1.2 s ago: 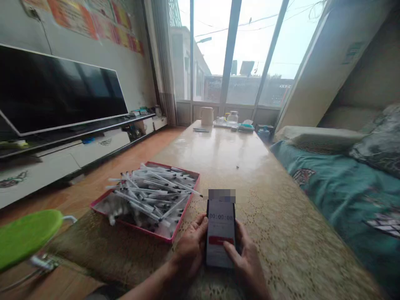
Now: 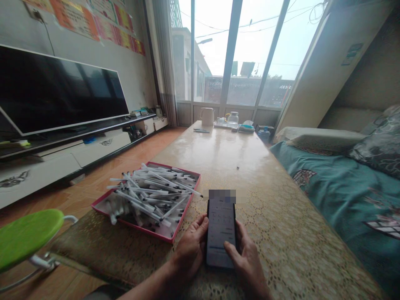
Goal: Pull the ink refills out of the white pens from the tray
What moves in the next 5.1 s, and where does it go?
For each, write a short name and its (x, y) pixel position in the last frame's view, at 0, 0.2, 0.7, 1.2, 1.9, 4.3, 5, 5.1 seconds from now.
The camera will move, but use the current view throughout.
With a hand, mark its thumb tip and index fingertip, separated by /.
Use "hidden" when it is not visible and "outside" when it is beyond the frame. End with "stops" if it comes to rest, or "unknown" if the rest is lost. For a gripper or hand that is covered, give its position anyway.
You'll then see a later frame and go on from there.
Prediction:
left hand: (212, 220)/(214, 218) (212, 220)/(214, 218) (212, 219)/(215, 217) (212, 219)/(215, 216) (210, 217)/(213, 215) (230, 294)/(241, 289) (104, 201)/(95, 190) (103, 205)/(91, 192)

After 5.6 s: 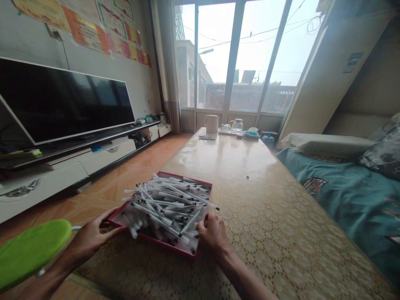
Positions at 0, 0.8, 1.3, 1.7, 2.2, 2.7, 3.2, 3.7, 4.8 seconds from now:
pink tray of white pens: (166, 210) (226, 194) (230, 187) (213, 190) (173, 202) (168, 205) stops
white pen: (202, 201) (202, 201) (202, 201) (202, 201) (202, 201) (205, 197) (229, 210) (243, 236) (266, 227)
left hand: (128, 223)/(125, 209) (200, 203)/(194, 191) (207, 196)/(199, 186) (186, 199)/(182, 187) (135, 206)/(134, 197) (128, 206)/(123, 189) (209, 224)/(218, 212) (228, 235)/(230, 239) (230, 230)/(232, 224)
right hand: (204, 222)/(202, 224) (261, 206)/(258, 208) (262, 196)/(258, 196) (247, 199)/(242, 197) (204, 217)/(202, 216) (214, 201)/(214, 199) (244, 223)/(240, 226) (255, 246)/(255, 251) (267, 234)/(271, 242)

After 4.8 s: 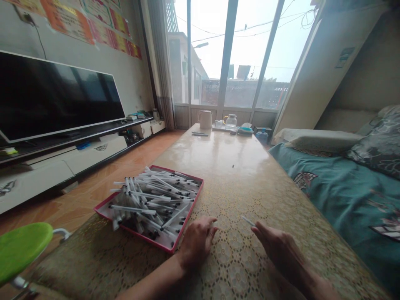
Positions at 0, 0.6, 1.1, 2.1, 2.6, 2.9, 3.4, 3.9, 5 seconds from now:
white pen: (253, 224) (222, 235) (218, 229) (216, 228) (216, 227) (213, 223) (199, 211) stops
ink refill with white end plug: hidden hidden hidden hidden hidden (255, 221) (265, 212) (247, 218) (247, 218)
left hand: (216, 228)/(219, 222) (224, 235)/(224, 233) (210, 226)/(209, 226) (209, 223)/(207, 225) (208, 223)/(207, 223) (208, 223)/(205, 222) (207, 224)/(195, 208) (209, 228)/(200, 213) (149, 210)/(144, 209)
right hand: (255, 230)/(258, 238) (228, 240)/(230, 248) (241, 233)/(241, 253) (239, 234)/(236, 247) (240, 231)/(242, 238) (274, 218)/(277, 222) (281, 216)/(284, 220) (264, 228)/(266, 220) (189, 198)/(187, 195)

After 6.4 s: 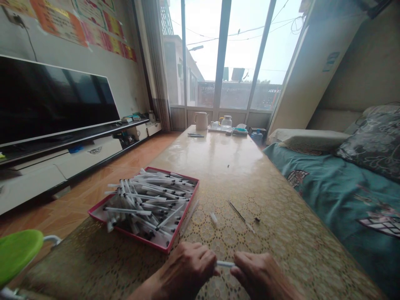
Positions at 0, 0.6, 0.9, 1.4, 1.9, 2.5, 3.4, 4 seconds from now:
white pen: (226, 264) (269, 228) (244, 228) (217, 240) (216, 235) (215, 233) stops
left hand: (216, 270)/(215, 271) (202, 244)/(200, 259) (200, 225)/(210, 213) (214, 237)/(216, 236) (207, 230)/(208, 229) (206, 229)/(206, 229) stops
right hand: (232, 268)/(241, 277) (272, 239)/(277, 247) (247, 236)/(247, 244) (225, 246)/(226, 255) (239, 238)/(241, 257) (239, 237)/(239, 256) (237, 239)/(236, 247) (238, 237)/(238, 255)

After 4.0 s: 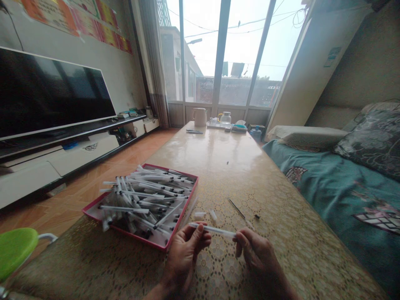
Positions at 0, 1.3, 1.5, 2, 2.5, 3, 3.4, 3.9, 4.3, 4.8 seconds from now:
white pen: (214, 230) (214, 228) (213, 228) (206, 216) stops
ink refill with white end plug: hidden hidden hidden (249, 206) (238, 220) stops
white pen: hidden hidden hidden hidden hidden hidden (147, 180) (209, 207) (226, 242) (228, 250)
left hand: (206, 227)/(205, 226) (206, 226)/(205, 224) (204, 225)/(204, 224) (204, 225)/(190, 208) (207, 247)/(210, 233) (144, 189)/(148, 188) (144, 190)/(148, 190) (186, 214)/(190, 218) (219, 243)/(221, 249) (220, 246)/(210, 268)
right hand: (238, 234)/(238, 253) (236, 235)/(237, 236) (238, 233)/(241, 241) (263, 213)/(265, 214) (255, 219)/(256, 219) (259, 217)/(259, 217) (260, 216)/(259, 217) (253, 225)/(249, 218) (234, 248)/(229, 244) (237, 252)/(241, 257)

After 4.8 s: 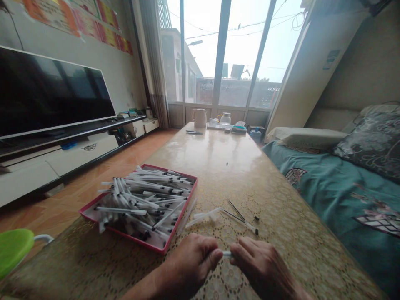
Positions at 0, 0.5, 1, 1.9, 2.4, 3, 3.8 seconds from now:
white pen: (227, 253) (237, 227) (225, 232) (209, 231) stops
left hand: (219, 248)/(208, 272) (186, 220)/(202, 203) (209, 231)/(209, 226) (201, 226)/(201, 227) stops
right hand: (237, 255)/(241, 260) (243, 235)/(238, 232) (228, 237)/(231, 247) (233, 235)/(232, 253) (234, 235)/(234, 256) (232, 237)/(231, 249) (232, 237)/(232, 247)

